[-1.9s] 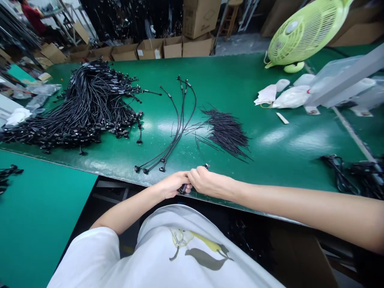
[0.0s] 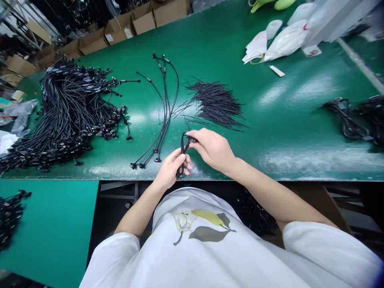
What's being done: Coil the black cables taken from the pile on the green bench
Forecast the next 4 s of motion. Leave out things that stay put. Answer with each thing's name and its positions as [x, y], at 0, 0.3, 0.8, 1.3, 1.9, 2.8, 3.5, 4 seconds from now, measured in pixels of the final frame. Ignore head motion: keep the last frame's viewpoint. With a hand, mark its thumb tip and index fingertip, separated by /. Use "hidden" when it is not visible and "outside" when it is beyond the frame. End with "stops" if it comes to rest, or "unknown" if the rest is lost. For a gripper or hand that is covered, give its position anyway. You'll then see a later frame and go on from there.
coiled black cable: [184, 150] [189, 149] [190, 147] [202, 150] [272, 129] hidden hidden hidden
black cable with grey tag: [164, 122] [164, 122] [164, 122] [164, 122] [164, 122] [143, 116] [167, 161] [133, 133]
left hand: [189, 154]/[191, 150] [195, 165]/[195, 148] [194, 154]/[194, 154] [203, 161]/[203, 164] [173, 149]/[172, 140] [121, 155]/[127, 156] [155, 159]/[159, 159] [99, 149]/[106, 142]
right hand: [191, 141]/[185, 136] [194, 137]/[182, 134] [191, 141]/[184, 132] [207, 135]/[205, 135] [265, 126]/[257, 129] [144, 116]/[141, 114] unknown

